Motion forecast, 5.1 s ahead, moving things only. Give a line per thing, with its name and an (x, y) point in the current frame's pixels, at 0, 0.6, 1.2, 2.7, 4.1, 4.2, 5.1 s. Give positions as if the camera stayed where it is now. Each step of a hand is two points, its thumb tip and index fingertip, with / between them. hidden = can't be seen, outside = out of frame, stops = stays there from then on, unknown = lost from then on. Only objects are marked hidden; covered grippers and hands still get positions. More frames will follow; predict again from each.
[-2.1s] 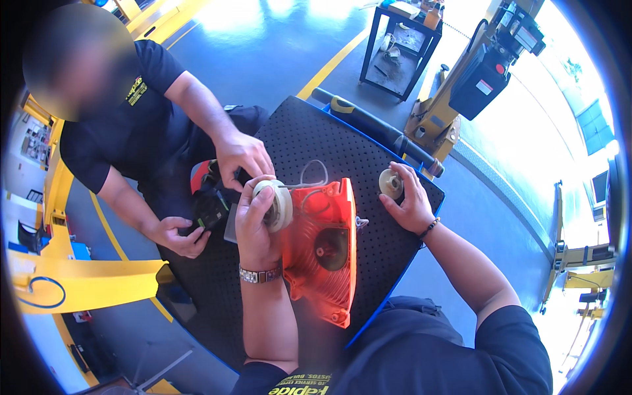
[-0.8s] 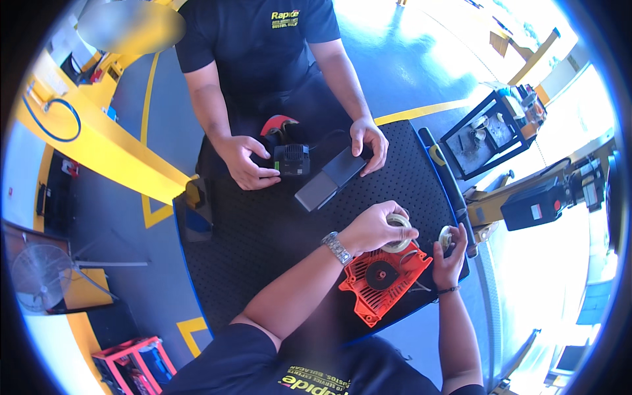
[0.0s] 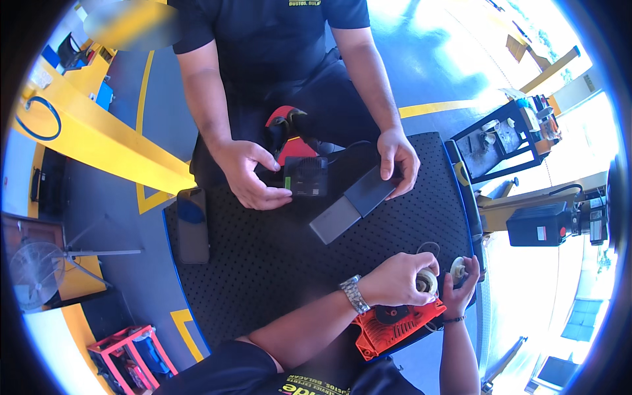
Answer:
orange recoil starter cover: (397, 324) (397, 325) (395, 320) (398, 316) (281, 347) (280, 348) (323, 393)
large white starter rope pulley: (425, 283) (427, 276) (430, 266) (418, 269) (244, 324) (245, 327) outside
small white starter cam: (458, 270) (463, 271) (466, 270) (461, 268) (451, 265) (448, 268) (317, 282)
left hand: (431, 297)/(430, 273) (433, 288)/(429, 267) (439, 279)/(432, 259) (433, 278)/(427, 257) (244, 317)/(239, 308) (241, 319)/(239, 312) (269, 394)/(292, 377)
right hand: (448, 275)/(475, 256) (456, 276)/(477, 258) (458, 275)/(477, 258) (453, 275)/(471, 258) (437, 268)/(466, 250) (433, 271)/(463, 252) (318, 312)/(309, 265)

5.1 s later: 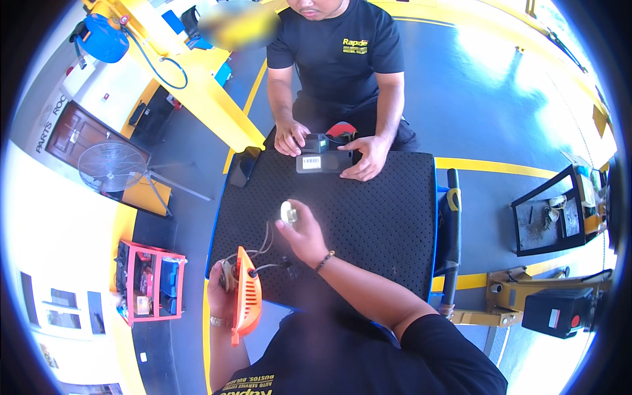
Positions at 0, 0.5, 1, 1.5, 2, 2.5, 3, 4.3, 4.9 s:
orange recoil starter cover: (246, 294) (242, 295) (255, 305) (259, 307) (245, 319) (223, 360) outside outside outside
large white starter rope pulley: (227, 276) (223, 277) (237, 283) (239, 284) (227, 291) (195, 330) outside hidden hidden
small white starter cam: (288, 213) (275, 225) (270, 235) (267, 229) (268, 237) (273, 254) (237, 325) outside outside
left hand: (216, 261)/(237, 263) (211, 265)/(224, 267) (225, 271)/(246, 272) (228, 271)/(243, 270) (211, 279)/(231, 282) (177, 323)/(188, 316) outside outside unknown
right hand: (276, 227)/(292, 205) (267, 235)/(273, 217) (265, 242)/(266, 231) (260, 237)/(263, 225) (263, 252)/(264, 225) (273, 273)/(266, 244) (244, 342)/(232, 310) outside outside

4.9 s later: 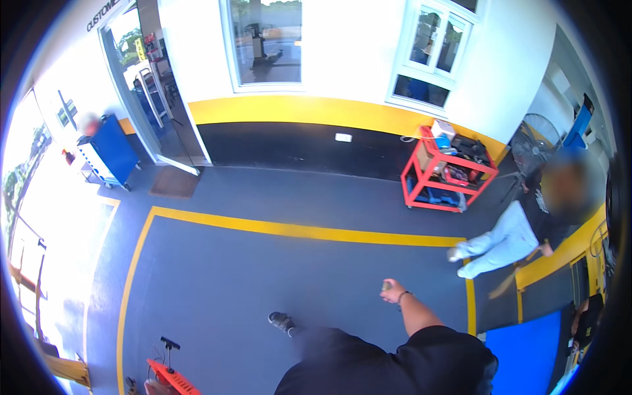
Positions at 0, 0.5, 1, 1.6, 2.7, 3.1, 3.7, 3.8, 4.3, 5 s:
orange recoil starter cover: (176, 380) (135, 342) (86, 304) (66, 258) (60, 194) (59, 185) (72, 136) (77, 130) (87, 131) (87, 131)
large white starter rope pulley: hidden (115, 337) (71, 297) (57, 251) (58, 191) (63, 164) (73, 132) (79, 129) (90, 128) (87, 127)
small white starter cam: (386, 287) (205, 250) (202, 249) (118, 206) (99, 177) (84, 164) (85, 138) stops
left hand: (143, 369)/(152, 361) (106, 335)/(112, 332) (66, 296)/(70, 292) (53, 251)/(56, 249) (56, 190)/(58, 189) (56, 180)/(58, 179) (73, 131)/(74, 131) (78, 127)/(79, 127) (91, 125)/(92, 127) (87, 123)/(90, 124)
right hand: (379, 296)/(382, 282) (205, 259)/(199, 246) (199, 254)/(200, 245) (118, 211)/(117, 205) (97, 181)/(99, 176) (82, 164)/(86, 163) (83, 137)/(88, 137) stops

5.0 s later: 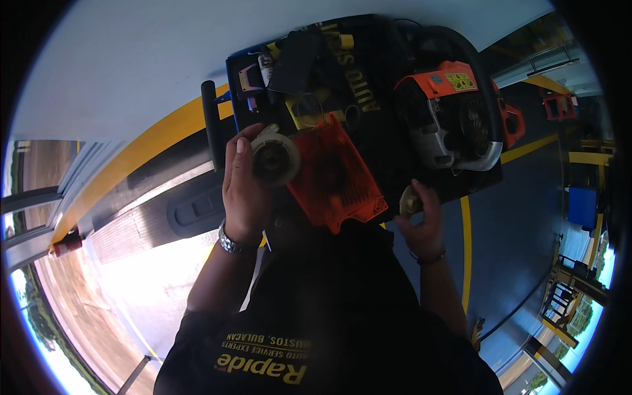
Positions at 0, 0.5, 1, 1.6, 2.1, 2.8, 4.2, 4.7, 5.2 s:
orange recoil starter cover: (334, 175) (334, 175) (334, 175) (334, 175) (334, 175) (307, 177) (313, 134) stops
large white starter rope pulley: (274, 159) (255, 159) (287, 168) (258, 114) (232, 124) (247, 130) (307, 176) (340, 183) (361, 181)
small white starter cam: (410, 200) (402, 185) stops
blue-handled flat screwdriver: hidden hidden hidden hidden hidden hidden (423, 249) (424, 211) (415, 231)
blue tool cabinet drawer: (370, 187) (370, 187) (370, 187) (370, 187) (363, 178) (378, 220) (384, 227) hidden hidden
left hand: (245, 141)/(260, 128) (260, 149)/(248, 129) (290, 159)/(281, 139) (265, 99)/(260, 90) (245, 116)/(236, 105) (257, 116)/(244, 105) (301, 181)/(290, 139) (361, 210)/(328, 150) (396, 213)/(343, 149)
right hand: (392, 218)/(415, 179) (432, 200)/(451, 188) (400, 189)/(382, 190) (386, 181)/(363, 179) (380, 178)/(368, 179) (386, 238)/(390, 240) (415, 259)/(424, 247) (420, 230)/(408, 197) (425, 235)/(390, 185)

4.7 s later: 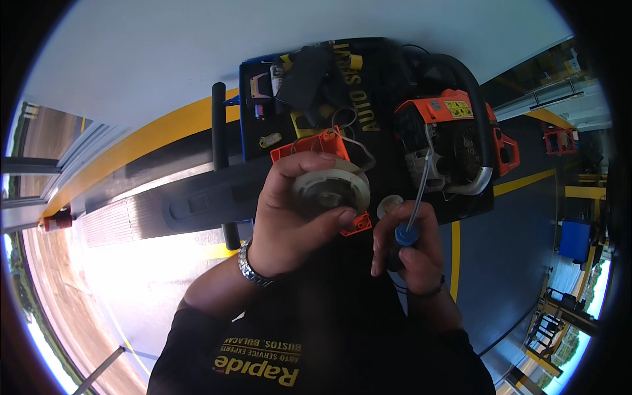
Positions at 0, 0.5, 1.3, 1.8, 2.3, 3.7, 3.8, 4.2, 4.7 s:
large white starter rope pulley: (331, 193) (350, 191) (362, 195) (377, 196) (376, 190) (368, 180) (369, 181) (367, 193) (365, 188)
blue-handled flat screwdriver: (408, 227) (398, 246) (399, 242) (405, 251) (413, 243) (402, 239) (405, 240) (398, 245) (397, 239)
left hand: (348, 220)/(324, 161) (380, 224)/(336, 160) (381, 219)/(353, 172) (394, 225)/(366, 180) (385, 223)/(369, 169) (368, 157)/(373, 139) (369, 159)/(374, 141) (365, 175)/(371, 162) (367, 164)/(372, 154)
right hand: (402, 245)/(394, 213) (407, 251)/(379, 200) (405, 254)/(386, 202) (415, 259)/(389, 200) (425, 248)/(385, 192) (417, 240)/(373, 189) (418, 241)/(375, 190) (406, 248)/(380, 196) (408, 239)/(381, 197)

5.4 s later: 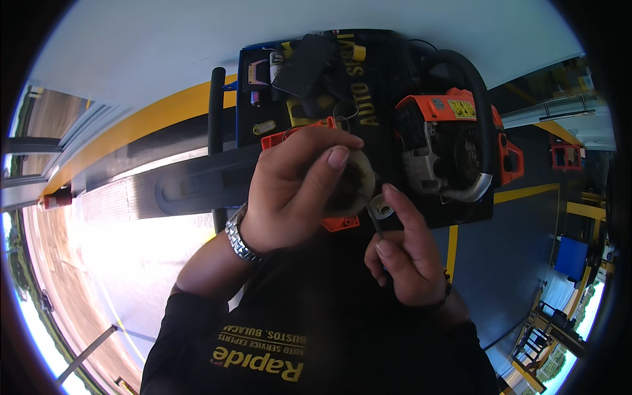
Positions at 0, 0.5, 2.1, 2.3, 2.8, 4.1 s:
large white starter rope pulley: (348, 183) (354, 177) (326, 158) (332, 173) (334, 184) (321, 156)
blue-handled flat screwdriver: (378, 231) (386, 229) (387, 195) (412, 201) (343, 196) (413, 211)
left hand: (337, 154)/(352, 144) (326, 183)/(348, 133) (300, 145)/(321, 111) (314, 154)/(338, 128) (326, 163)/(341, 157) (288, 146)/(319, 108)
right hand: (385, 244)/(380, 186) (393, 238)/(379, 224) (386, 209)/(377, 180) (361, 218)/(384, 173) (332, 218)/(355, 180) (397, 212)/(402, 205)

